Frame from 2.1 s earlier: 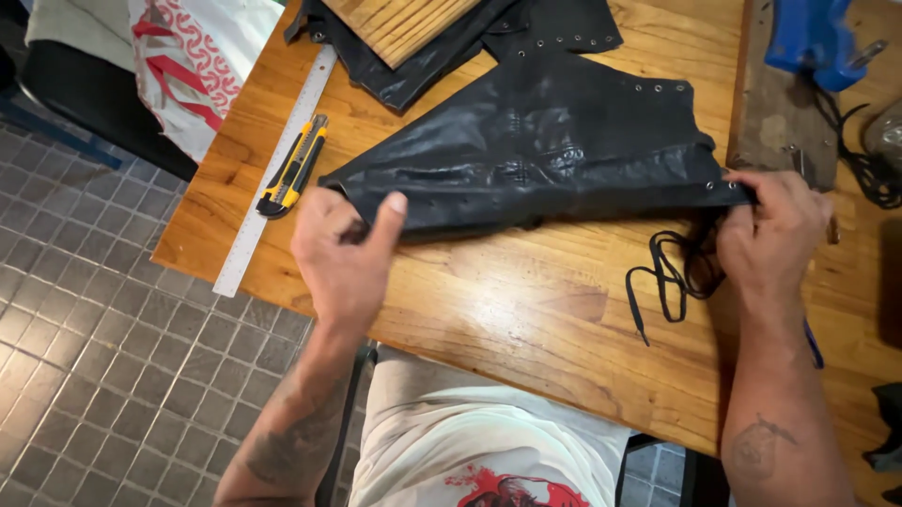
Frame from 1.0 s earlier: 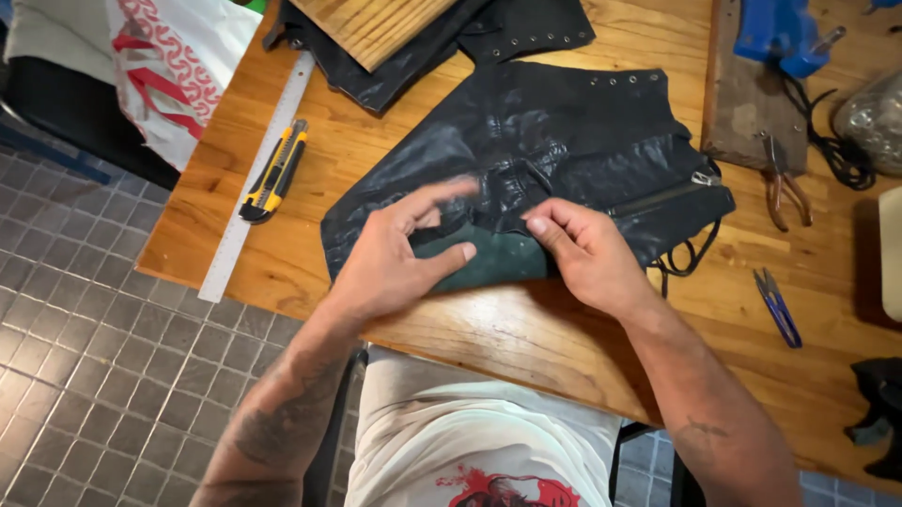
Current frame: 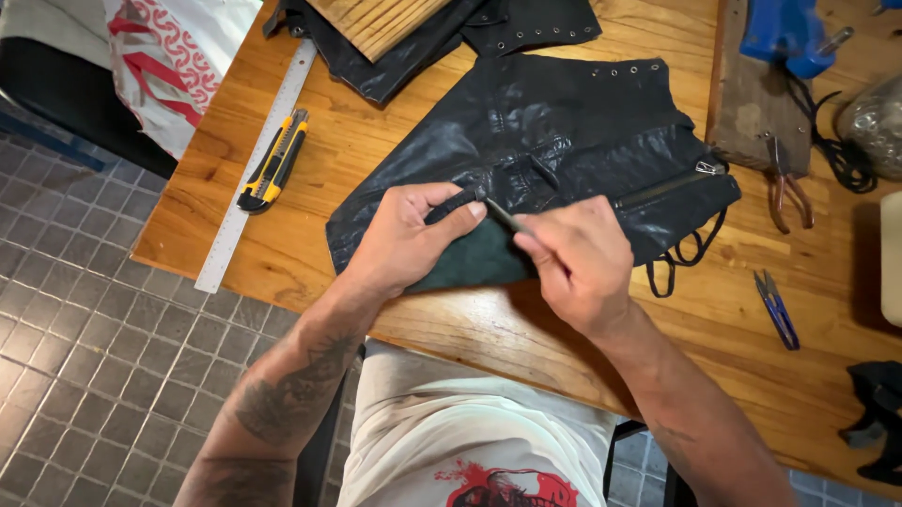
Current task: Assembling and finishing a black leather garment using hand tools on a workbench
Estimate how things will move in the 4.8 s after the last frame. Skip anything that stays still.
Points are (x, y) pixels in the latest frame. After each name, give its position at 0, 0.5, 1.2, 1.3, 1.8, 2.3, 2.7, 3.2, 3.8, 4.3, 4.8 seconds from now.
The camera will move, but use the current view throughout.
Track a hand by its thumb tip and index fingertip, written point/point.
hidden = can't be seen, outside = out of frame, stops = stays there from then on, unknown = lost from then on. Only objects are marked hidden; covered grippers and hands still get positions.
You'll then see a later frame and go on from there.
left hand: (482, 202)/(481, 211) (476, 221)/(494, 211) (500, 255)/(495, 233) (488, 259)/(479, 236) (488, 258)/(483, 240) (458, 313)/(473, 319) (460, 298)/(468, 309) (459, 305)/(471, 303) (469, 317)/(465, 328) (485, 255)/(485, 235) (488, 235)/(491, 226)
right hand: (517, 235)/(515, 222) (539, 265)/(499, 236) (508, 277)/(514, 241) (513, 265)/(515, 255) (514, 252)/(516, 244) (557, 292)/(545, 289) (535, 290)/(528, 280) (527, 304)/(514, 295) (530, 303)/(526, 319) (513, 267)/(515, 259) (518, 259)/(520, 265)

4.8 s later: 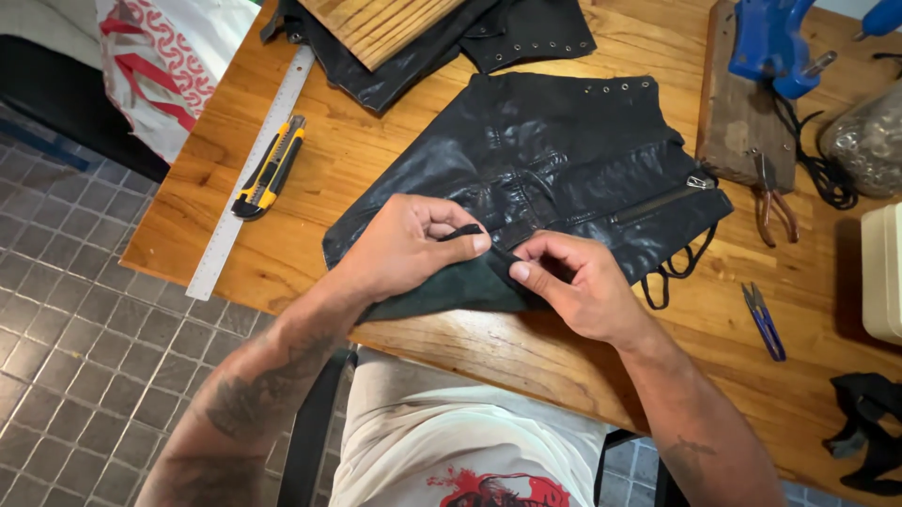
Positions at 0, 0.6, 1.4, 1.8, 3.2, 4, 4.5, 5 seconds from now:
left hand: (484, 244)/(487, 235) (437, 208)/(433, 194) (441, 201)/(441, 203) (442, 201)/(442, 200) (468, 191)/(472, 175) (486, 228)/(490, 215) (468, 210)/(473, 192) (498, 198)/(503, 187)
right hand: (514, 269)/(516, 274) (536, 251)/(542, 235) (573, 240)/(559, 212) (554, 232)/(555, 237) (545, 237)/(542, 228) (525, 242)/(513, 231) (533, 248)/(529, 231) (519, 217)/(511, 203)

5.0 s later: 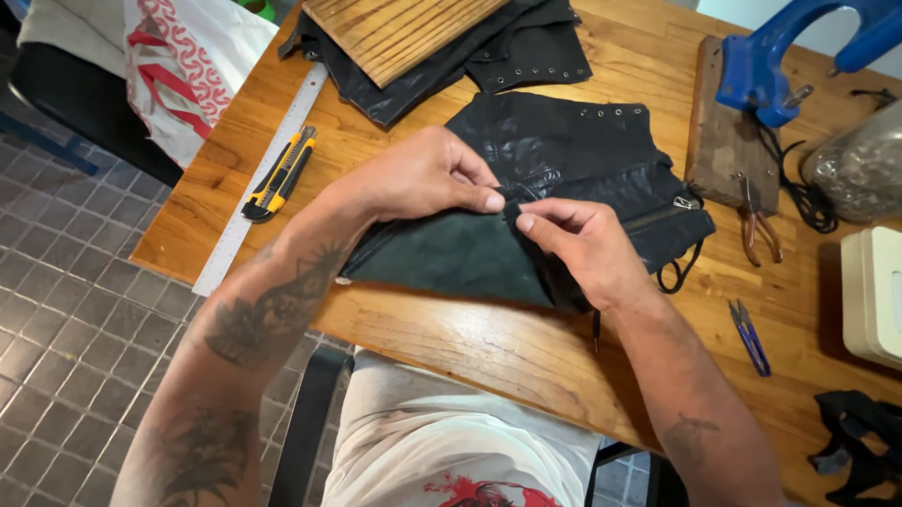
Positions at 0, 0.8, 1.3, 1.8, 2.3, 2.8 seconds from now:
black leather garment with zipper and laces: (519, 200) (526, 199) (525, 191) (534, 188) (538, 211) (531, 207)
left hand: (498, 204)/(503, 195) (516, 201)/(518, 194) (493, 169)/(500, 159) (462, 174)/(460, 161) (396, 253)/(406, 251) (399, 207)/(407, 194)
right hand: (518, 224)/(510, 211) (534, 209)/(530, 219) (547, 217)/(544, 215) (605, 250)/(599, 212) (649, 243)/(634, 241) (631, 236)/(624, 218)

